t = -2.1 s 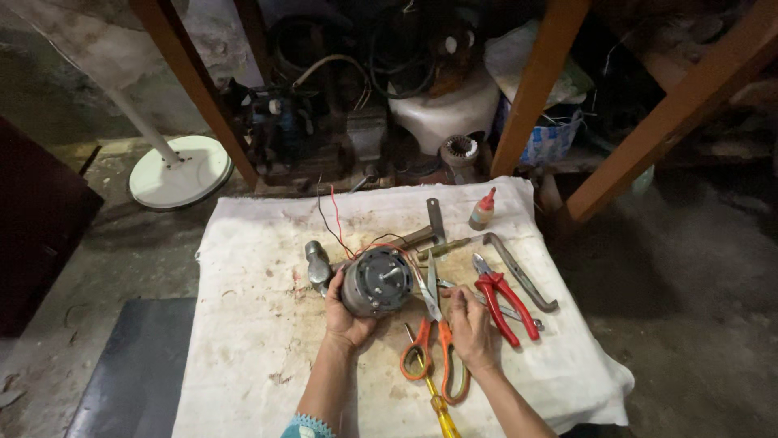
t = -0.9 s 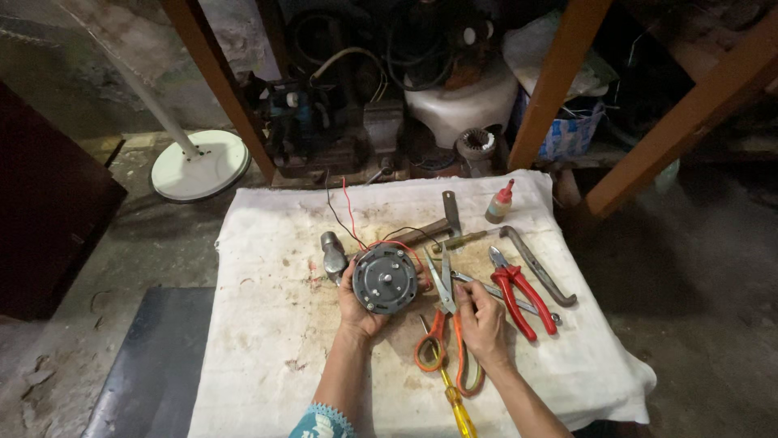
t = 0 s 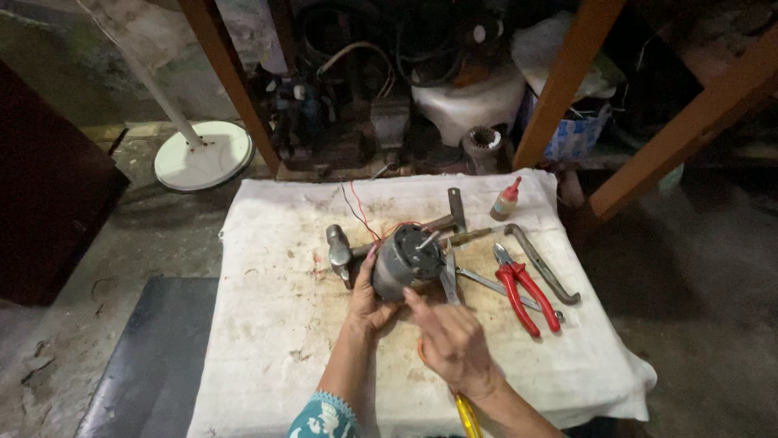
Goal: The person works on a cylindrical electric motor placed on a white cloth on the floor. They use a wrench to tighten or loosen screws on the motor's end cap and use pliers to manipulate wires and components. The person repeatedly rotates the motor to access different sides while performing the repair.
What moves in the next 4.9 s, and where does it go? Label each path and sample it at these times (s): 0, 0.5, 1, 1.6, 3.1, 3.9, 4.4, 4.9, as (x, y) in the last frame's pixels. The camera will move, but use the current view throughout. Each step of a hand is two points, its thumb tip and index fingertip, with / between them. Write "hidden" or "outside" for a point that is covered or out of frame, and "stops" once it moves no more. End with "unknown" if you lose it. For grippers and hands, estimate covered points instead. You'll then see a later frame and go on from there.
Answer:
gray cylindrical electric motor with wires: (406, 262) (406, 258) (400, 262) (397, 260) (391, 268) (417, 264) (419, 270) (420, 270)
wooden-handled hammer: (362, 251) (362, 251) (362, 251) (362, 251) (364, 229) (392, 233) stops
red-handled cutting pliers: (517, 281) (517, 281) (517, 281) (517, 281) (517, 281) (517, 277) (467, 306) (455, 305)
left hand: (369, 254)/(392, 246) (380, 263)/(398, 251) (367, 265)/(395, 249) (376, 270)/(389, 251) (358, 281)/(385, 254) (403, 281)/(415, 262) (409, 288)/(417, 270) (412, 289)/(417, 271)
right hand: (426, 318)/(412, 291) (428, 320)/(401, 280) (460, 301)/(467, 274) (457, 271)/(466, 260) (402, 226)/(404, 224) (506, 311)/(535, 278) (480, 333)/(481, 301) (463, 333)/(473, 322)

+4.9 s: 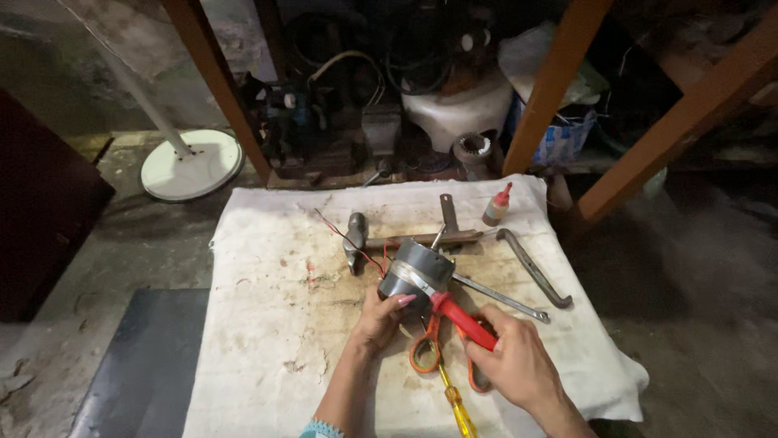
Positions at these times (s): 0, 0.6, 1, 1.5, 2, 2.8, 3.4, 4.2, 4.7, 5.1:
red-handled cutting pliers: (452, 311) (472, 307) (512, 324) stops
metal bar with bent ends: (532, 269) (532, 269) (532, 269) (523, 265) (429, 288) (457, 280) hidden hidden (500, 279) (465, 286)
left hand: (408, 296)/(412, 278) (402, 297)/(406, 273) (399, 289)/(409, 268) (394, 287)/(404, 265) (395, 288)/(406, 271) (400, 290)/(409, 267) (386, 295)/(407, 269) (404, 281)/(417, 267) (388, 275)/(409, 263) (401, 281)/(414, 265)
right hand: (461, 339)/(470, 327) (474, 331)/(486, 316) (510, 297)/(540, 295) (541, 276)/(539, 289) (440, 310)/(454, 306) (462, 296)/(473, 288) (472, 282)/(490, 237) (434, 251)/(460, 222) (504, 307)/(517, 291) (479, 309)/(489, 293)

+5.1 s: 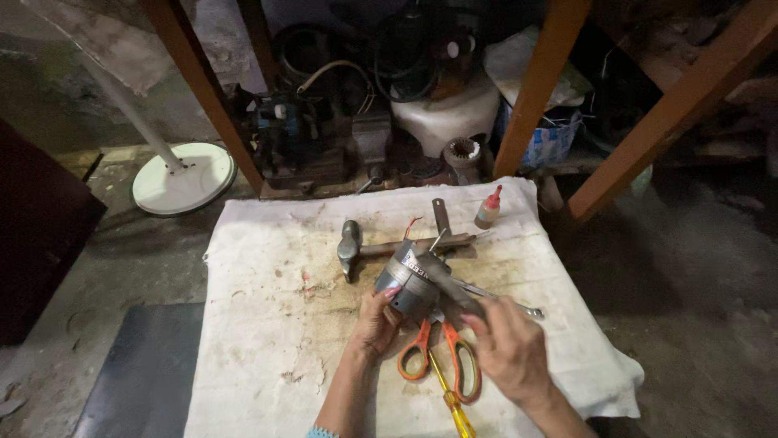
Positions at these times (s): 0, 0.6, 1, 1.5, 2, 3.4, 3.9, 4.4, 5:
gray cylindrical electric motor with wires: (411, 280) (412, 281) (412, 280) (411, 283) (414, 302) (403, 279) stops
metal bar with bent ends: (458, 293) (426, 297) (428, 292) (516, 278) (497, 253) (493, 272) (493, 257) (414, 286) (412, 281)
left hand: (396, 289)/(409, 273) (394, 289)/(405, 273) (393, 291)/(405, 278) (390, 291)/(407, 276) (372, 292)/(410, 282) (399, 301)/(393, 275) stops
right hand: (473, 316)/(482, 300) (441, 319)/(446, 296) (441, 314)/(444, 289) (518, 289)/(527, 294) (445, 327)/(452, 229) (484, 293)/(504, 286) (495, 284)/(497, 258) (429, 317)/(427, 296) (437, 313)/(420, 277)

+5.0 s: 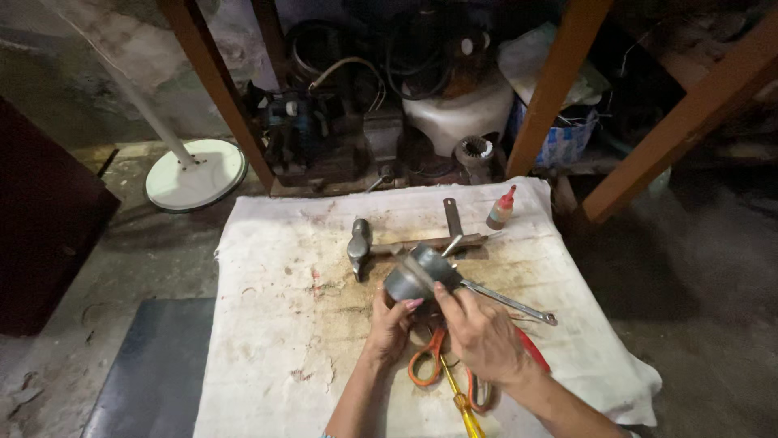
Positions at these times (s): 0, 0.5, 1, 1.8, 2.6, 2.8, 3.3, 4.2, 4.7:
metal bar with bent ends: (429, 283) (528, 251) (530, 269) (530, 269) (530, 269) (530, 269) (530, 269) (487, 288) (440, 300)
left hand: (415, 302)/(405, 276) (406, 302)/(412, 275) (382, 284)/(429, 277) (385, 281)/(416, 275) (395, 292)/(412, 280) (391, 292)/(407, 279) (425, 307)/(424, 277) (427, 312)/(429, 287) (426, 309)/(425, 287)
right hand: (451, 314)/(434, 277) (532, 269)/(535, 251) (457, 304)/(461, 227) (439, 252)/(466, 221) (394, 341)/(396, 304) (401, 344)/(406, 320) (391, 382)/(409, 337) (495, 310)/(500, 306) (451, 317)/(460, 300)

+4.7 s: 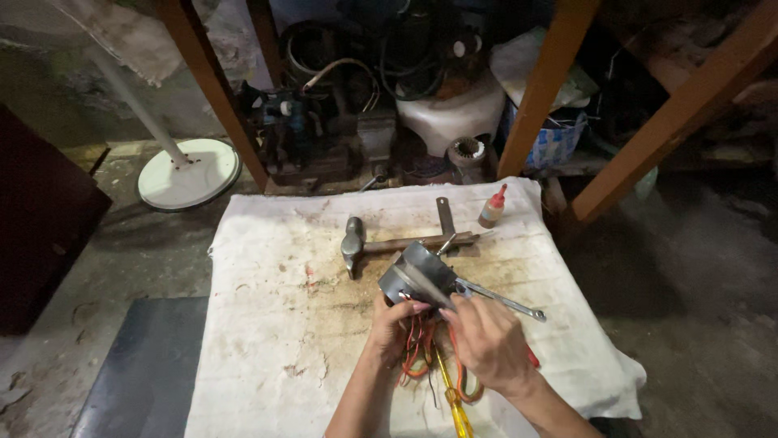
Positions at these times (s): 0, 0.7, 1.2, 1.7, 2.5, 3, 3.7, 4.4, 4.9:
metal bar with bent ends: (434, 292) (528, 244) (500, 250) stops
left hand: (421, 305)/(420, 284) (415, 310)/(421, 274) (383, 278)/(398, 266) (385, 287)/(398, 267) (386, 285)/(398, 269) (391, 288)/(402, 269) (387, 291)/(403, 273) (384, 294)/(397, 278) (388, 291)/(400, 288)
right hand: (445, 312)/(454, 295) (530, 271)/(545, 275) (462, 279)/(459, 254) (435, 273)/(449, 276) (446, 272)/(451, 266) (440, 266)/(457, 275) (444, 269)/(453, 274) (439, 268)/(456, 280) (452, 279)/(450, 271)

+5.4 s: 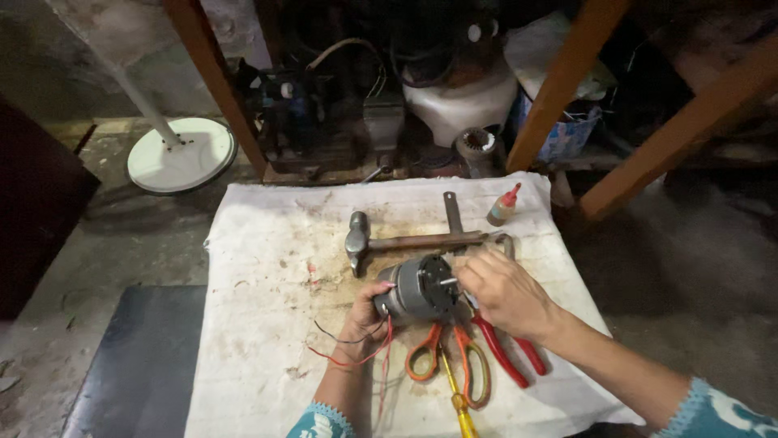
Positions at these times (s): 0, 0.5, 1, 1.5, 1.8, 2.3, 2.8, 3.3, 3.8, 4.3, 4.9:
gray cylindrical electric motor with wires: (416, 290) (416, 295) (401, 285) (387, 273) (392, 274) (393, 276) stops
silver ring wrench: (472, 303) (472, 303) (472, 303) (472, 303) (486, 292) (475, 296) (489, 295) (489, 280) (502, 301) (492, 288) (493, 312)
left hand: (387, 285)/(408, 280) (385, 282)/(404, 274) (367, 273)/(385, 263) (348, 268)/(381, 253) (354, 267)/(385, 251) (357, 266)/(384, 254) (360, 264)/(390, 253) (361, 263)/(389, 255) (361, 263)/(391, 254) (362, 264)/(392, 256) (362, 268)/(383, 256)
right hand: (473, 291)/(462, 274) (459, 294)/(466, 287) (467, 279)/(477, 310) (493, 295)/(497, 280) (489, 294)/(489, 286) (479, 300)/(480, 282) (462, 286)/(460, 272) (460, 266)/(450, 258) (451, 273)/(450, 265) (446, 275)/(445, 270) (445, 279)/(452, 287)

